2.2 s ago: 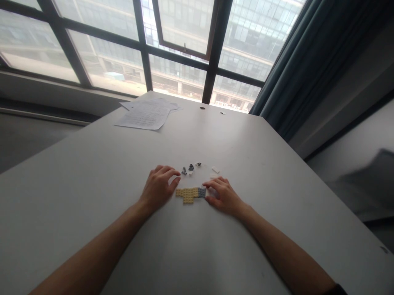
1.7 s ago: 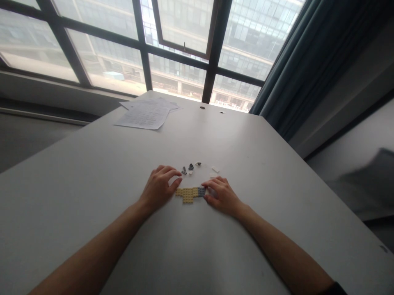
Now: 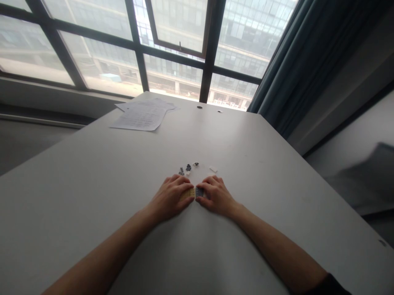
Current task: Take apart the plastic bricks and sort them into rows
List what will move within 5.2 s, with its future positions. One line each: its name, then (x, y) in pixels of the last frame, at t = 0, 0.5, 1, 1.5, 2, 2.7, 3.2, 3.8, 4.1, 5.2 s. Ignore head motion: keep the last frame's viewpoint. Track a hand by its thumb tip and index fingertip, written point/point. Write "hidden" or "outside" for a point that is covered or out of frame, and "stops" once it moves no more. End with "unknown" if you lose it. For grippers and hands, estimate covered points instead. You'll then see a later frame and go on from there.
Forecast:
left hand: (193, 197)/(194, 191) (192, 197)/(194, 191) (192, 197)/(193, 190) (194, 197)/(195, 186) (191, 202)/(191, 190) (186, 204)/(189, 190) stops
right hand: (197, 200)/(196, 188) (203, 199)/(202, 188) (200, 198)/(199, 187) (197, 199)/(197, 187) (203, 198)/(202, 187) (204, 197)/(203, 187) (207, 196)/(206, 188) (201, 199)/(200, 188) (204, 197)/(202, 189) (209, 197)/(210, 189)

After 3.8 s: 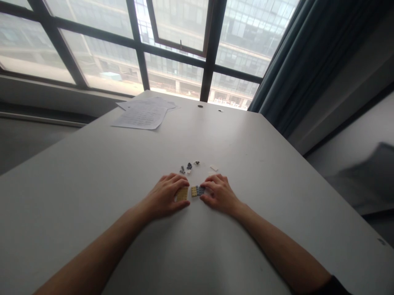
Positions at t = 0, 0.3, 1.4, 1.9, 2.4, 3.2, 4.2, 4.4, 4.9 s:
left hand: (187, 202)/(190, 188) (187, 202)/(189, 188) (187, 202)/(189, 188) (188, 202)/(189, 188) (188, 202)/(190, 188) (188, 202)/(190, 188) (167, 167)/(164, 169) (171, 173)/(169, 172) (174, 194)/(177, 186)
right hand: (201, 197)/(200, 186) (204, 196)/(203, 187) (210, 196)/(210, 187) (208, 196)/(207, 185) (209, 193)/(208, 185) (227, 177)/(224, 172) (223, 185)/(221, 181) stops

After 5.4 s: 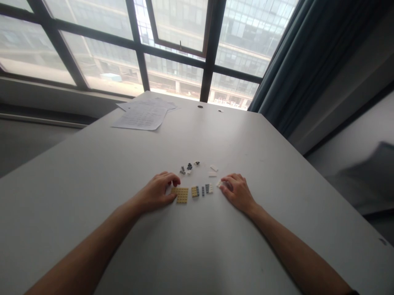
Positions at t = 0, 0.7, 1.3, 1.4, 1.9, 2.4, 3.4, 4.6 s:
flat white tile: (214, 168) (214, 168) (214, 168) (214, 168) (214, 168) (214, 168) (212, 169) (222, 185)
right hand: (222, 186)/(221, 182) (203, 196)/(201, 187) (217, 185)/(217, 176) (222, 184)/(222, 176) (219, 192)/(214, 183) (217, 191)/(212, 182) (213, 171)/(212, 170) (226, 188)/(220, 183)

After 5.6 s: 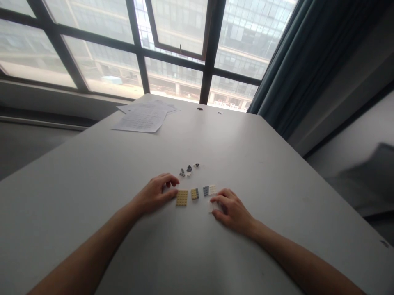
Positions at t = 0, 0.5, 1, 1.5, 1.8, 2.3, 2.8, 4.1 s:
small black brick: (197, 166) (197, 166) (197, 166) (197, 165) (203, 168) (213, 177) (211, 177) (209, 175)
left hand: (176, 190)/(177, 186) (175, 186)/(176, 182) (186, 175)/(180, 174) (191, 174)/(188, 175) (191, 174)/(189, 175) (206, 175)/(205, 177) (177, 167)/(180, 166) (190, 167)/(191, 169)
right hand: (216, 212)/(211, 202) (222, 199)/(218, 191) (198, 178)/(197, 174) (198, 168)/(196, 165) (205, 167)/(202, 168) (215, 178)/(213, 178) (213, 178)/(210, 177) (213, 174)/(210, 175)

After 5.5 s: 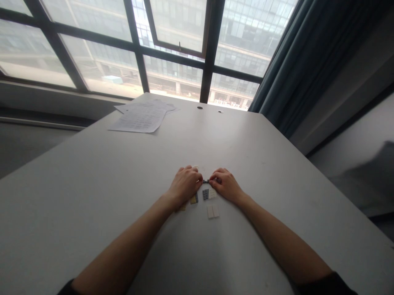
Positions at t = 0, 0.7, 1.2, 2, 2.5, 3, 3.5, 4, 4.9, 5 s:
small cream piece: (196, 168) (196, 168) (197, 168) (209, 172) stops
left hand: (201, 181)/(202, 184) (181, 172)/(186, 169) (190, 176)/(191, 176) (182, 178)/(184, 171) (179, 177)/(178, 177) (177, 175)/(180, 174) (179, 179)/(180, 177) (179, 178)/(180, 176) (185, 183)/(185, 182) (185, 183)/(184, 183)
right hand: (211, 181)/(210, 182) (213, 172)/(210, 168) (198, 170)/(196, 168) (219, 174)/(215, 172) (199, 171)/(193, 166) (186, 174)/(181, 175) (183, 175)/(184, 174) (186, 171)/(186, 172) (223, 174)/(221, 175) (222, 175)/(220, 173)

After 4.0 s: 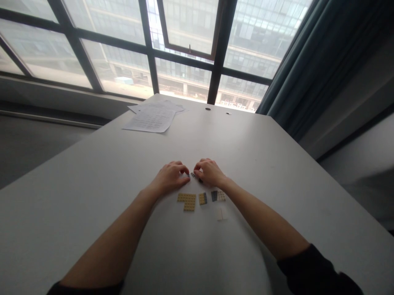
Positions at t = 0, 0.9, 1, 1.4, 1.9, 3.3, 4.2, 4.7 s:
left hand: (188, 177)/(189, 176) (194, 183)/(194, 182) (194, 183)/(194, 183) (193, 184)/(193, 182) (200, 179)/(201, 180) (176, 173)/(175, 173) stops
right hand: (195, 171)/(194, 172) (231, 176)/(230, 177) (231, 176)/(229, 175) (229, 178)/(225, 175) (231, 181)/(227, 179) (264, 177)/(261, 175) (242, 180)/(236, 172) (226, 194)/(225, 185)

